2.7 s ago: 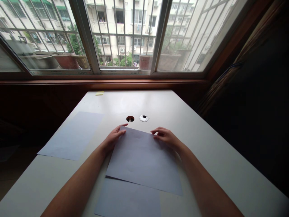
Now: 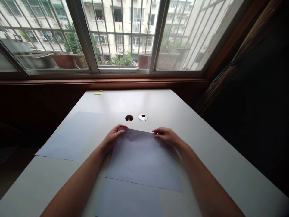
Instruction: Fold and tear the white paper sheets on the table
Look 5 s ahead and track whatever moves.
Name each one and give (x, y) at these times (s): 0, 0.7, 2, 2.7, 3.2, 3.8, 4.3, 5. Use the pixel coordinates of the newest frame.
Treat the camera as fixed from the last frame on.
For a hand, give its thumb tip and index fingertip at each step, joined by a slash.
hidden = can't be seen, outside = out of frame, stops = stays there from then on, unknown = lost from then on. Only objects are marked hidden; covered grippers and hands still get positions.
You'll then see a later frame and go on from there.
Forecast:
left hand: (126, 130)/(127, 128) (126, 130)/(127, 128) (126, 130)/(127, 126) (126, 131)/(126, 128) (126, 131)/(126, 129) (126, 131)/(127, 129) (127, 131)/(128, 123) (128, 131)/(127, 121)
right hand: (155, 136)/(153, 133) (156, 136)/(154, 134) (154, 135)/(153, 135) (154, 136)/(151, 134) (150, 136)/(147, 133) (149, 136)/(144, 134) (153, 134)/(148, 131) (152, 133)/(148, 130)

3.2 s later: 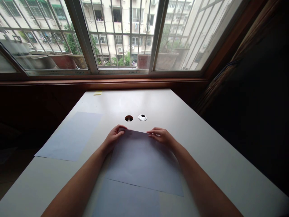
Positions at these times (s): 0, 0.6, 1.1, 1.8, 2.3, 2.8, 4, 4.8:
two overlapping white paper sheets: (140, 169) (139, 169) (138, 165) (138, 165) (138, 163) (139, 159) stops
left hand: (125, 131)/(126, 129) (125, 131)/(126, 129) (126, 131)/(127, 123) (127, 132)/(126, 121) (127, 134)/(128, 124) stops
right hand: (150, 136)/(146, 133) (149, 136)/(144, 134) (152, 134)/(148, 131) (152, 133)/(148, 130) (153, 132)/(149, 128) (161, 124)/(161, 120) (159, 130)/(156, 126) (159, 129)/(156, 127)

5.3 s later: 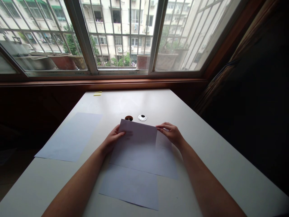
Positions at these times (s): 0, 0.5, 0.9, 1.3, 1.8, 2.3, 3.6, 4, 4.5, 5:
two overlapping white paper sheets: (139, 160) (139, 160) (139, 160) (139, 160) (139, 161) (139, 164) (142, 167) (142, 164) (142, 163) (143, 166)
right hand: (159, 129)/(156, 127) (158, 129)/(158, 130) (158, 128)/(158, 130) (156, 129)/(155, 129) (152, 131)/(147, 127) (152, 131)/(148, 129) stops

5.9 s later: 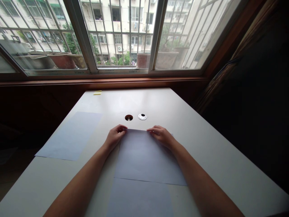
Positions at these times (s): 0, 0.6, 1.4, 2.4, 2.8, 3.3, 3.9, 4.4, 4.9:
two overlapping white paper sheets: (144, 168) (140, 165) (148, 152) (145, 156) (140, 159) (138, 161) stops
left hand: (126, 131)/(127, 129) (125, 130)/(125, 126) (129, 138)/(130, 126) (129, 135)/(132, 128) (127, 130)/(129, 125) (125, 128)/(126, 125) (123, 127)/(125, 124) (124, 128)/(125, 124) (121, 129)/(123, 127)
right hand: (151, 133)/(147, 131) (135, 130)/(131, 129) (153, 119)/(151, 116) (149, 122)/(146, 118) (141, 124)/(138, 121) (138, 126)/(134, 122) (135, 129)/(131, 125) (133, 129)/(129, 126) (137, 132)/(132, 128)

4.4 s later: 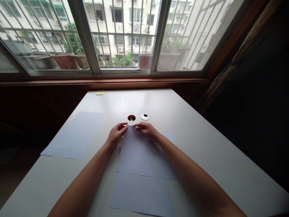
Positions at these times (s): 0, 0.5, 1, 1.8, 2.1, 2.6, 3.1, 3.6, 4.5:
two overlapping white paper sheets: (144, 163) (143, 162) (143, 162) (144, 154) stops
left hand: (128, 127)/(129, 124) (126, 129)/(127, 126) (127, 128)/(125, 122) (126, 127)/(125, 121) (126, 127)/(124, 120) (127, 127)/(125, 120) (126, 127)/(125, 120) (127, 127)/(124, 119) (127, 127)/(124, 124)
right hand: (137, 129)/(133, 126) (140, 131)/(136, 128) (141, 141)/(137, 136) (161, 126)/(166, 117) (165, 126)/(164, 120) (164, 132)/(160, 129) stops

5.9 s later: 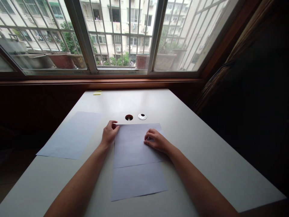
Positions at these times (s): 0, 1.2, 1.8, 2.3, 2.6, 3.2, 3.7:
left hand: (119, 127)/(118, 123) (115, 127)/(114, 123) (120, 134)/(125, 132) (123, 157)/(130, 152) (119, 161)/(128, 154) stops
right hand: (145, 142)/(146, 141) (145, 143)/(145, 142) (145, 143)/(145, 142) (145, 143)/(145, 142) (146, 143)/(146, 142) (146, 207)/(137, 191) (147, 200)/(141, 196)

